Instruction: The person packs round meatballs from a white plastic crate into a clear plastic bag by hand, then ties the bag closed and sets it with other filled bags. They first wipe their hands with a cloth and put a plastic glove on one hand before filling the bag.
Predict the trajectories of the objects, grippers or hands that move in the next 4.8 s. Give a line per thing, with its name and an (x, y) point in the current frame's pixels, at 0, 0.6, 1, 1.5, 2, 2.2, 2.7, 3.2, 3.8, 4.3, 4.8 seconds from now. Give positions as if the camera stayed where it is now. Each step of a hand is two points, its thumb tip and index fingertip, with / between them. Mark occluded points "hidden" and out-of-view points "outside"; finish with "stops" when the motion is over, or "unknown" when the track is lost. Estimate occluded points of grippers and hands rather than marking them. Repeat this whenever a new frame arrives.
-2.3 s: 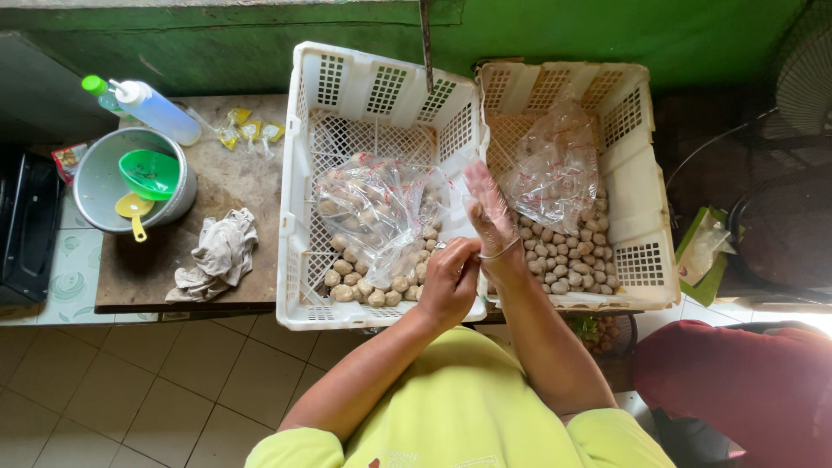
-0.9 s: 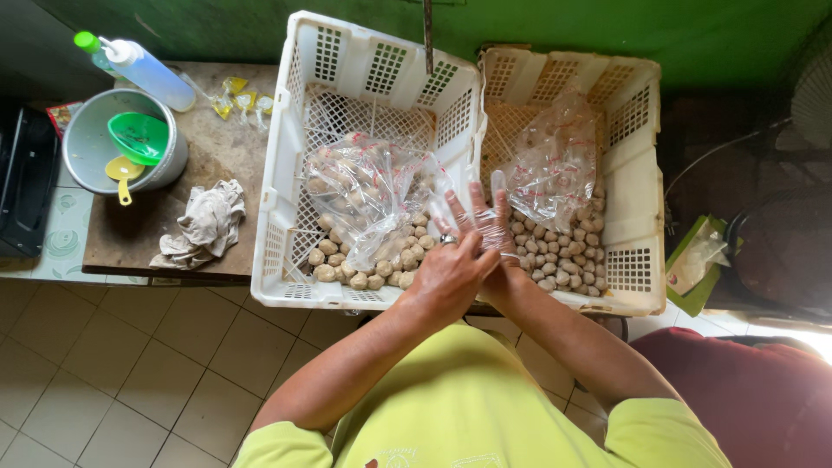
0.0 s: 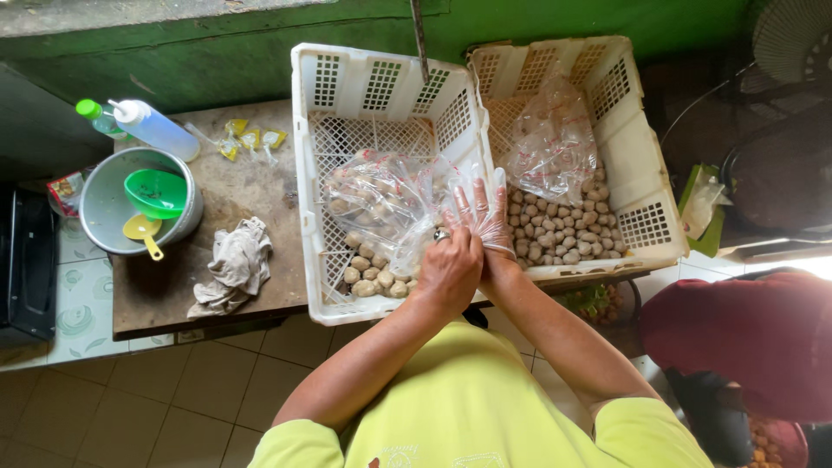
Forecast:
clear plastic bag with red print: (387, 208) (387, 208) (387, 208) (387, 208) (381, 194) (383, 190) (382, 195) (377, 192) (395, 185) stops
left hand: (466, 260)/(467, 249) (468, 271)/(470, 261) (474, 271)/(473, 261) (495, 258)/(488, 249) (395, 238)/(396, 221) (373, 215)/(374, 212) (357, 211)/(365, 204) (359, 204)/(367, 200) (352, 174)/(360, 179) (366, 180)/(365, 173) (375, 172)/(385, 175)
right hand: (454, 242)/(445, 206) (459, 254)/(460, 224) (450, 253)/(446, 219) (433, 250)/(435, 210) (475, 204)/(480, 193) (456, 271)/(455, 258) (442, 264)/(446, 264) (385, 198)/(388, 201) (453, 254)/(447, 250) (459, 252)/(453, 244) (434, 189)/(428, 189)

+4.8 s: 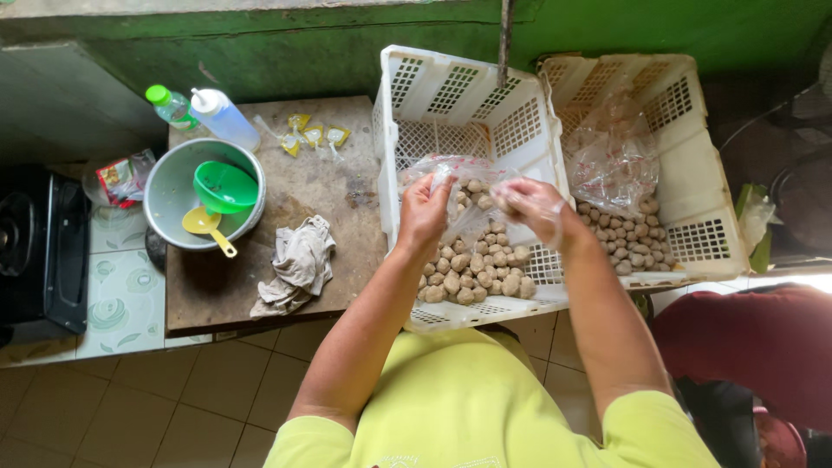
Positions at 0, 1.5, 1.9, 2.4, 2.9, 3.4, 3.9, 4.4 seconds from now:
left hand: (449, 177)/(458, 180) (423, 178)/(436, 172) (431, 165)/(447, 163) (433, 169)/(448, 167) (428, 175)/(442, 171) (425, 175)/(440, 173) (428, 173)/(442, 169) (434, 170)/(449, 167)
right hand: (504, 197)/(494, 196) (494, 260)/(487, 248) (487, 264)/(485, 257) (481, 241)/(478, 229) (486, 276)/(480, 270) (479, 238)/(473, 230) (486, 276)/(483, 265) (495, 265)/(487, 262)

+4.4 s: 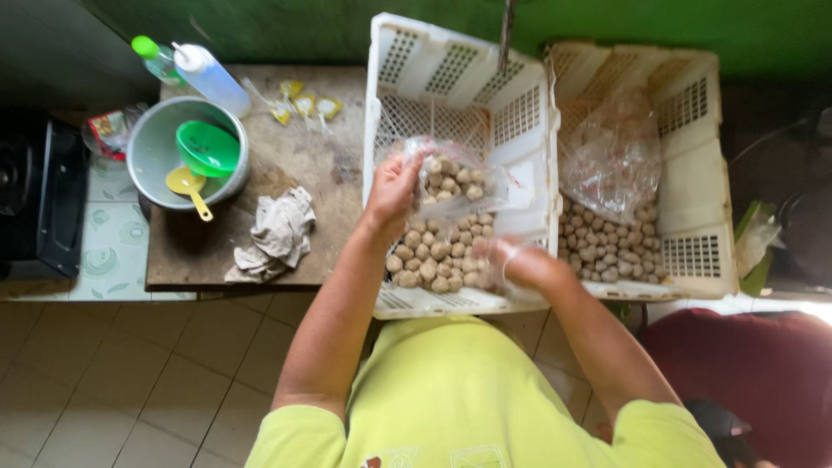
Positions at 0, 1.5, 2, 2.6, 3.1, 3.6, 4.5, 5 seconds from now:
right hand: (480, 256)/(473, 253) (465, 267)/(461, 265) (467, 225)/(464, 205) (474, 275)/(472, 269) (477, 214)/(476, 189) (478, 219)/(477, 208) (461, 227)/(459, 195) (488, 205)/(484, 203)

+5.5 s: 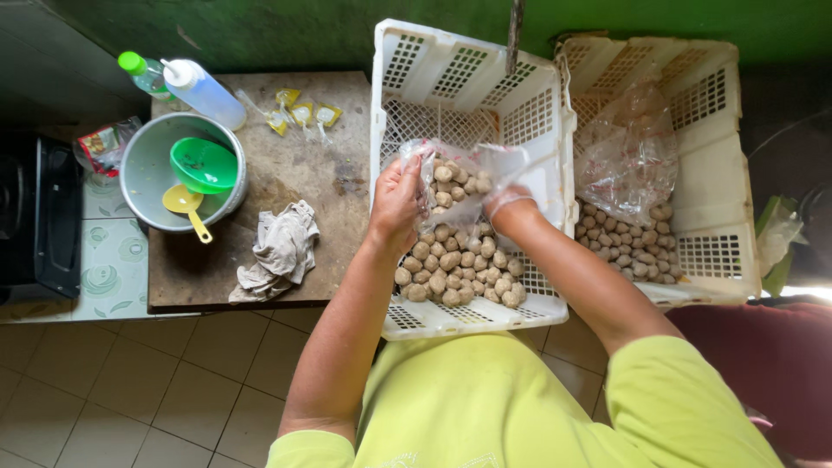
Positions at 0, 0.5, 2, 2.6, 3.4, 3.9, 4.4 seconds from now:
clear plastic bag with red print: (455, 179) (443, 188) (491, 195) stops
left hand: (416, 159)/(430, 164) (412, 155)/(428, 159) (443, 184)/(447, 179) (456, 189)/(444, 171) (417, 184)/(423, 186) (441, 177)/(434, 179) (442, 173)/(448, 173)
right hand: (492, 208)/(491, 206) (439, 181)/(424, 164) (506, 260)/(503, 257) (494, 267)/(486, 260) (439, 262)/(444, 268) (452, 293)/(448, 286) (447, 258)/(437, 248)

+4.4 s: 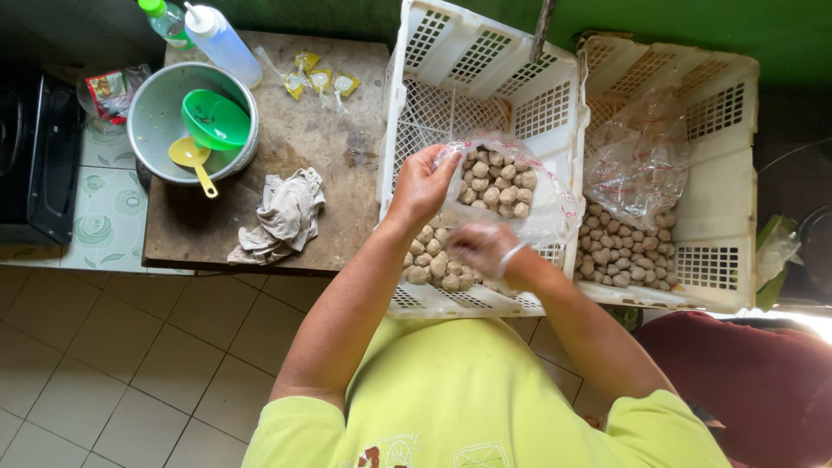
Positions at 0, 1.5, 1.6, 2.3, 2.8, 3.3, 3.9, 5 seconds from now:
left hand: (458, 155)/(463, 156) (455, 152)/(464, 160) (455, 151)/(464, 158) (462, 145)/(473, 153) (474, 156)/(481, 162) (466, 152)/(475, 161) (446, 157)/(456, 165) (468, 156)/(476, 165)
right hand: (453, 243)/(444, 231) (427, 240)/(423, 237) (433, 258)/(431, 255) (416, 233)/(411, 218) (455, 264)/(453, 247) (494, 237)/(491, 222) (483, 275)/(479, 269) (488, 248)/(483, 227)

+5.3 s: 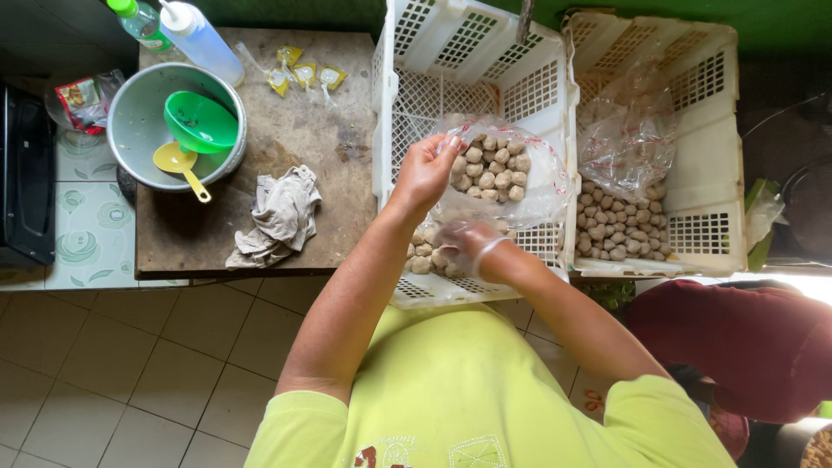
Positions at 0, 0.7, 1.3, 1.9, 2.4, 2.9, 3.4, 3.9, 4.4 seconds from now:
left hand: (459, 139)/(467, 148) (455, 141)/(464, 150) (446, 147)/(455, 156) (451, 193)/(433, 174) (413, 192)/(421, 191) (424, 181)/(439, 176) stops
right hand: (450, 247)/(442, 237) (478, 220)/(475, 184) (486, 229)/(482, 228) (493, 227)/(489, 212) (497, 272)/(493, 272) (494, 248)/(486, 235) (490, 263)/(487, 247) (488, 241)/(482, 220) (499, 262)/(483, 250)

